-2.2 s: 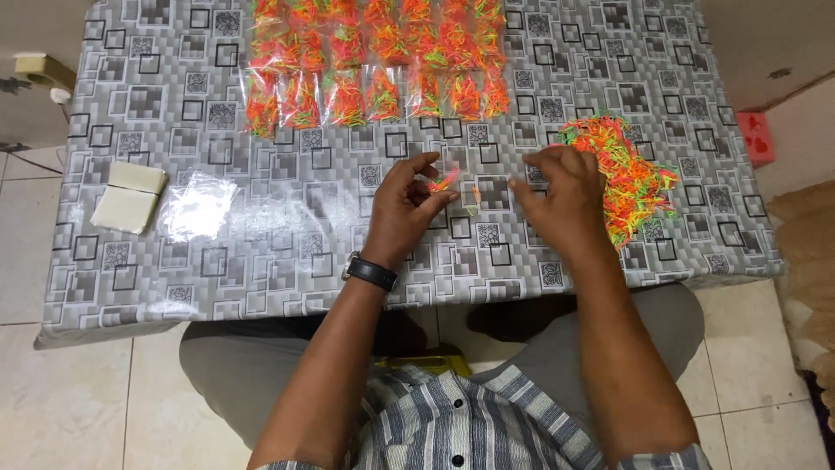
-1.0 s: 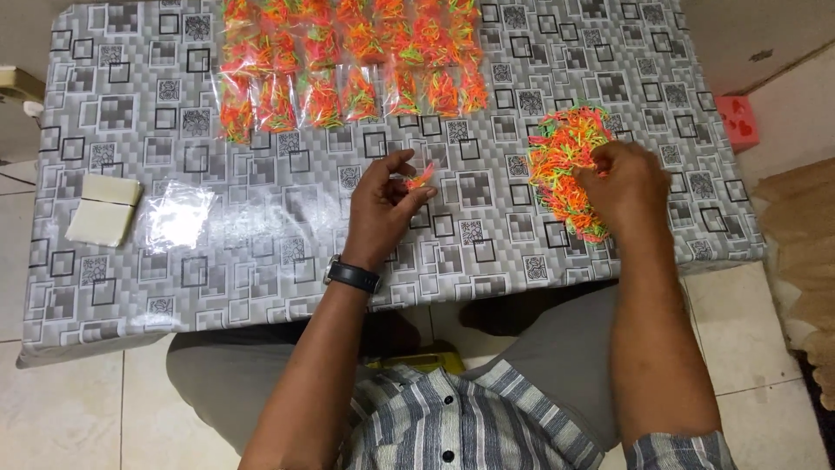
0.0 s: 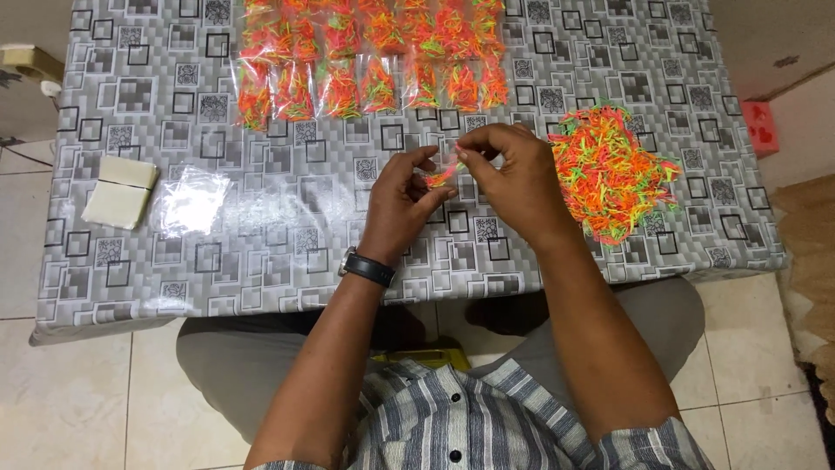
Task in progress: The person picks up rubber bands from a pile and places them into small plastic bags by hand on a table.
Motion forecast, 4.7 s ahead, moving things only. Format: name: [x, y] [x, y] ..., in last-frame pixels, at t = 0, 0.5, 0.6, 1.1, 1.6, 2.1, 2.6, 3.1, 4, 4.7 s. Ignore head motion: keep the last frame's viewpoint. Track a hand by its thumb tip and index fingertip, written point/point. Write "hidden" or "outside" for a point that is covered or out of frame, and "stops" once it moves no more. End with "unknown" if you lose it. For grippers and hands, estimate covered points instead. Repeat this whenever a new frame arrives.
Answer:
right hand: [465, 151]/[456, 141] [497, 138]/[483, 127] [530, 128]/[525, 113] [578, 145]/[577, 134] [597, 162]/[600, 147] [600, 202]/[621, 180] [629, 171]/[623, 160] [596, 165]/[608, 143] [623, 195]/[628, 178] [587, 193]/[607, 174]

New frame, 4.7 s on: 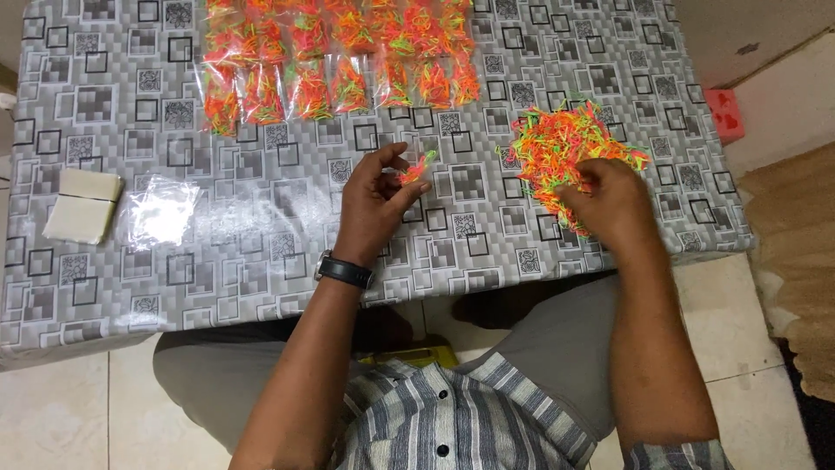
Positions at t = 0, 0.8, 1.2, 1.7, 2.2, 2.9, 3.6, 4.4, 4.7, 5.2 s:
pinch of neon rubber bands: hidden hidden hidden hidden hidden hidden [599, 174] [431, 158] [433, 157] hidden
right hand: [562, 185]/[581, 165] [606, 146]/[609, 146] [587, 181]/[594, 168] [587, 206]/[592, 194] [612, 165]/[606, 170] [579, 159]/[576, 153] [605, 180]/[605, 168] [445, 156]/[435, 145] [458, 145]/[445, 131] [520, 186]/[510, 178]

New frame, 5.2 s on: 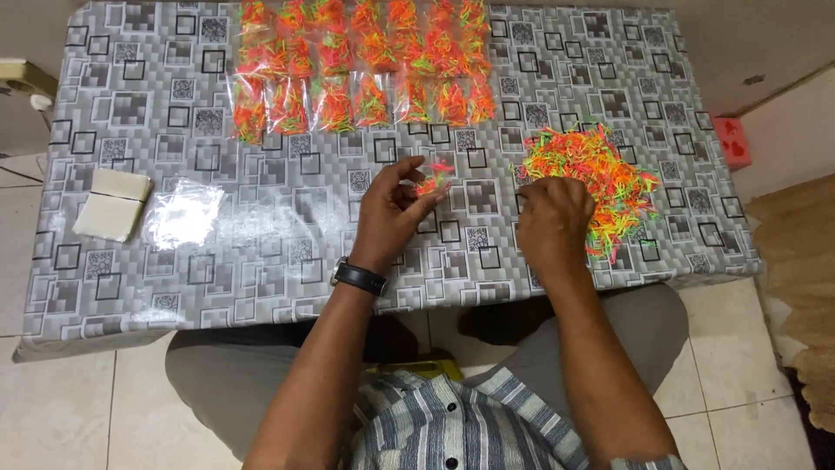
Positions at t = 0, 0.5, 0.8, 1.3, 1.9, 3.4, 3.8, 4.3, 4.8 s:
pinch of neon rubber bands: hidden hidden [568, 189] [468, 171] [451, 180] hidden hidden hidden hidden
left hand: [443, 198]/[418, 159] [434, 193]/[413, 157] [443, 199]/[422, 161] [447, 206]/[428, 167] [446, 207]/[430, 166] [442, 204]/[429, 173] [440, 205]/[435, 184] stops
right hand: [531, 203]/[521, 195] [507, 207]/[509, 196] [571, 194]/[571, 185] [478, 180]/[475, 170] [463, 176]/[455, 168] [448, 191]/[440, 177] [453, 195]/[447, 177] [474, 203]/[470, 180] [470, 214]/[470, 198]

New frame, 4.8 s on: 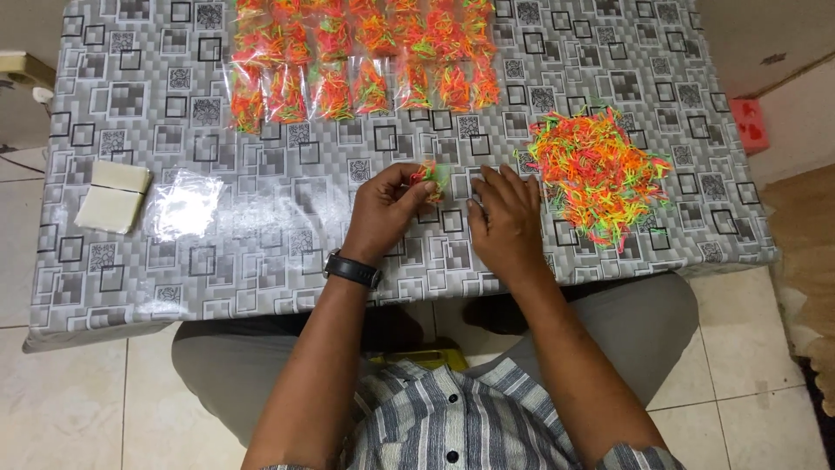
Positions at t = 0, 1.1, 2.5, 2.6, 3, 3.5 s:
small clear plastic bag of rubber bands: [429, 176] [421, 175] [432, 185] [430, 182] [423, 179] [324, 104]
left hand: [435, 186]/[432, 170] [431, 184]/[422, 161] [438, 200]/[434, 163] [438, 196]/[433, 162] [421, 176]/[423, 158] [326, 105]/[317, 89]
right hand: [471, 201]/[471, 185] [475, 199]/[486, 178] [475, 172]/[461, 150] [485, 170]/[473, 143] [470, 188]/[474, 157] [466, 191]/[465, 166]

